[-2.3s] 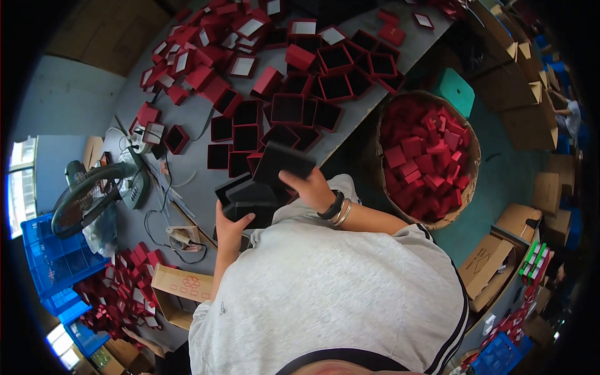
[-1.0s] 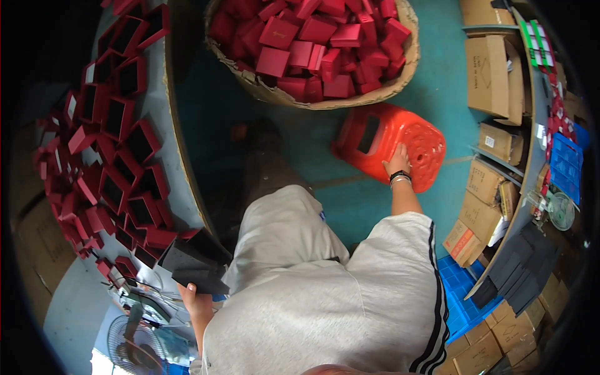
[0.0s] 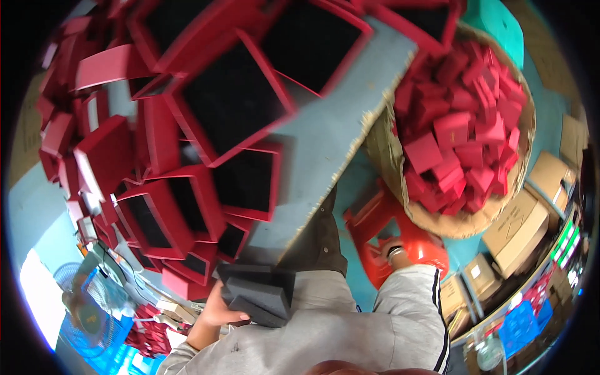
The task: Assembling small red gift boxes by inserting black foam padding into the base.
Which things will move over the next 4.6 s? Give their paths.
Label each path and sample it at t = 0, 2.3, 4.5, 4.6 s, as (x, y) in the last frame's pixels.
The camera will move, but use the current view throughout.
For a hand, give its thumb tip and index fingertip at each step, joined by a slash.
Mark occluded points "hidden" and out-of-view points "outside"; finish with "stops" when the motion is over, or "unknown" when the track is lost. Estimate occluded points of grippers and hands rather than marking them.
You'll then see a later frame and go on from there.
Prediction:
stack of black foam pads: (257, 293) (284, 311) (292, 303) (291, 302)
left hand: (248, 317)/(238, 272) (304, 316)/(294, 316) (310, 319)/(278, 298) (309, 318)/(278, 297)
right hand: (379, 256)/(388, 246) (324, 293)/(319, 277) (280, 309)/(270, 296) (280, 308)/(274, 296)

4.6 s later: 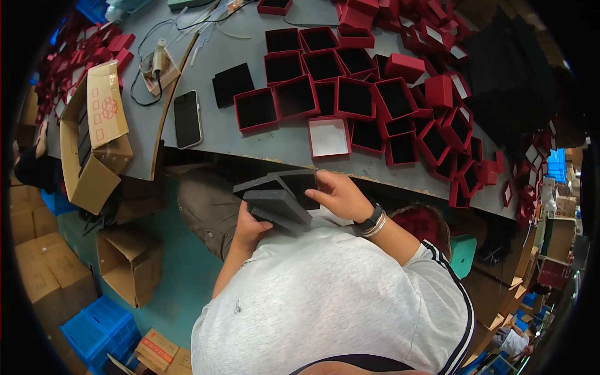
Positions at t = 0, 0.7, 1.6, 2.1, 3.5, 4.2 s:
stack of black foam pads: (274, 202) (315, 191) (307, 189) (303, 193) (297, 198) (278, 192)
red gift box base: (329, 137) (329, 137) (290, 150) (289, 152) (298, 140) (304, 144)
black foam pad: (299, 186) (326, 140) (297, 148) (298, 148) (299, 140) (302, 145)
left hand: (271, 227)/(260, 188) (303, 205)/(306, 177) (302, 204)/(292, 181) (298, 206)/(290, 186) (291, 216)/(284, 193) (279, 214)/(269, 171)
right hand: (309, 189)/(315, 181) (339, 138)/(348, 121) (317, 158)/(312, 131) (313, 158)/(307, 133) (302, 172)/(286, 142) (303, 173)/(294, 164)

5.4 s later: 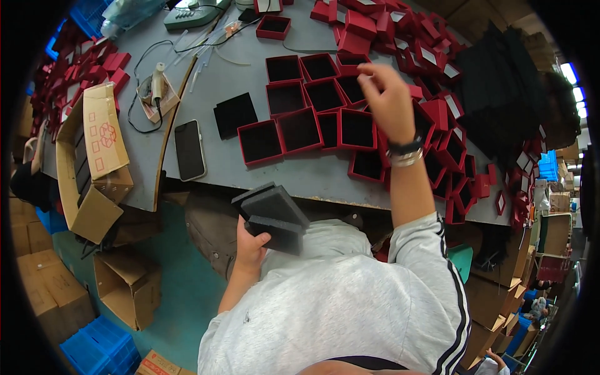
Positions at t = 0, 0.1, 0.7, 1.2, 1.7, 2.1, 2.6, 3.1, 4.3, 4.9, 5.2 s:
stack of black foam pads: (273, 217) (269, 218) (264, 197) (262, 198) (267, 201) (274, 214) (290, 223) (288, 226) (278, 217) (262, 222) (273, 222)
red gift box base: hidden hidden (356, 16) (371, 20) (312, 188) (312, 173) (313, 171) (313, 171) (299, 188) stops
black foam pad: hidden hidden hidden hidden hidden hidden (300, 207) (304, 203) (300, 188) stops
left hand: (268, 236)/(255, 201) (266, 236)/(254, 201) (262, 209)/(247, 189) (260, 211)/(248, 188) (260, 214)/(252, 190) (278, 231)/(253, 203) (294, 242)/(260, 198) (287, 235)/(266, 206) (270, 221)/(263, 198) (250, 225)/(251, 205) (263, 226)/(265, 204)
right hand: (362, 79)/(363, 69) (384, 42)/(385, 35) (340, 40)/(367, 19) (381, 5)/(381, 5) (321, 174)/(316, 166) (325, 173)/(333, 155) (312, 199)/(306, 196) (319, 192)/(312, 188) (329, 202)/(319, 201) (313, 206)/(312, 194) (305, 216)/(300, 188)

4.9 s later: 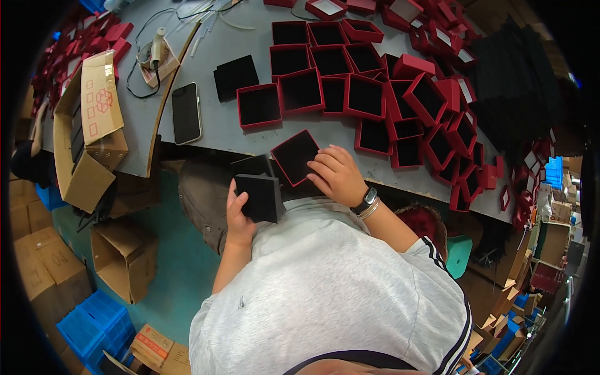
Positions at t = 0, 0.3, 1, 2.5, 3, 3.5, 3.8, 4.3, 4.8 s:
stack of black foam pads: (257, 190) (268, 192) (246, 195) (260, 197) (261, 198) (261, 197) (239, 198) (236, 177) (245, 194)
red gift box base: (298, 157) (295, 158) (292, 153) (295, 140) (320, 130) (324, 121) stops
red gift box base: (326, 7) (326, 7) (326, 7) (326, 7) (326, 7) (326, 9) (326, 10) (270, 79) (273, 142)
black foam pad: (298, 157) (295, 158) (290, 152) (293, 139) (319, 129) (324, 121) stops
left hand: (243, 193)/(247, 172) (258, 195)/(262, 172) (231, 200)/(236, 181) (250, 193)/(253, 175) (249, 193)/(254, 175) (251, 202)/(249, 176) (229, 205)/(229, 182) (227, 187)/(221, 171) (231, 207)/(229, 180)
right hand: (311, 176)/(312, 164) (303, 186)/(299, 156) (296, 180)/(290, 145) (299, 165)/(279, 147) (324, 158)/(318, 136) (303, 1)/outside (318, 12)/(324, 11) (299, 103)/(285, 92) (291, 161)/(283, 156)

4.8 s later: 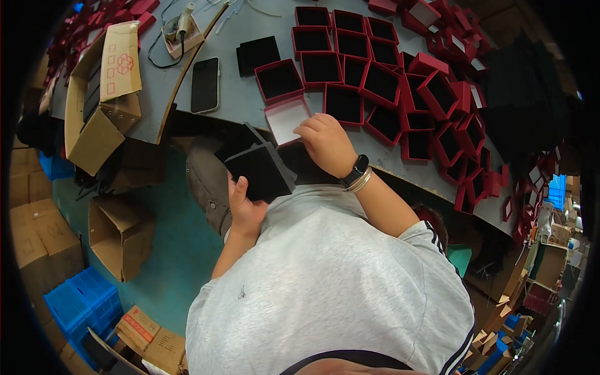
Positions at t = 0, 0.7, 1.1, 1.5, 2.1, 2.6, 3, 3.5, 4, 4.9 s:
stack of black foam pads: (256, 166) (245, 166) (250, 168) (241, 162) (245, 161) (236, 159) (228, 152) (281, 175) (294, 177) (302, 171)
black foam pad: hidden hidden hidden hidden hidden (249, 163) (261, 154) (287, 124) (292, 120) (296, 122)
left hand: (240, 177)/(241, 152) (232, 176)/(229, 156) (242, 179)/(234, 155) (234, 171)/(228, 153) (236, 169)/(232, 152) (232, 172)/(209, 160) (222, 166)/(224, 151) (268, 168)/(269, 155) (285, 173)/(284, 162) (294, 177)/(290, 165)
right hand: (305, 140)/(298, 134) (288, 186)/(288, 183) (281, 171)/(281, 170) (294, 169)/(296, 169) (288, 168)/(288, 168) (287, 183)/(286, 160) (285, 162)/(290, 157) (305, 122)/(309, 114) (313, 118)/(317, 113) (301, 148)/(296, 122)

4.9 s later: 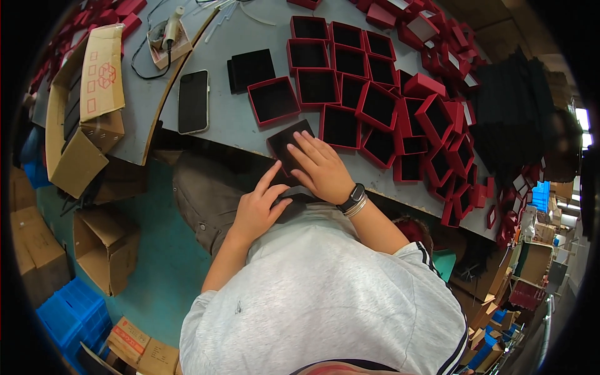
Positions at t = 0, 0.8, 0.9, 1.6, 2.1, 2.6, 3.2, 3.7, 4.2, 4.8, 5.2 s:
stack of black foam pads: (296, 195) (295, 196) (295, 195) (298, 195) (252, 184) (230, 165) (230, 154) (230, 144) (245, 160) (270, 145) (288, 151)
red gift box base: (292, 146) (293, 145) (291, 142) (299, 146) (313, 132) (312, 141) stops
red gift box base: hidden hidden hidden hidden outside outside (380, 2) (350, 7) (352, 64) (367, 51) (378, 44)
red gift box base: hidden hidden hidden hidden hidden hidden (365, 19) (327, 23) (316, 79) stops
black foam pad: (291, 144) (292, 142) (290, 141) (298, 144) (312, 131) (312, 141) stops
left hand: (289, 202)/(285, 190) (289, 202)/(284, 193) (288, 202)/(284, 190) (290, 199)/(286, 189) (238, 178)/(235, 169) (217, 167)/(211, 157) unknown
right hand: (296, 172)/(291, 145) (292, 179)/(278, 149) (294, 175)/(284, 155) (309, 171)/(302, 165) (327, 159)/(316, 148) (358, 16)/(365, 6) (379, 7)/(386, 18) (360, 7)/outside (366, 76)/(368, 62) (363, 77)/(374, 66) (355, 78)/(361, 59)

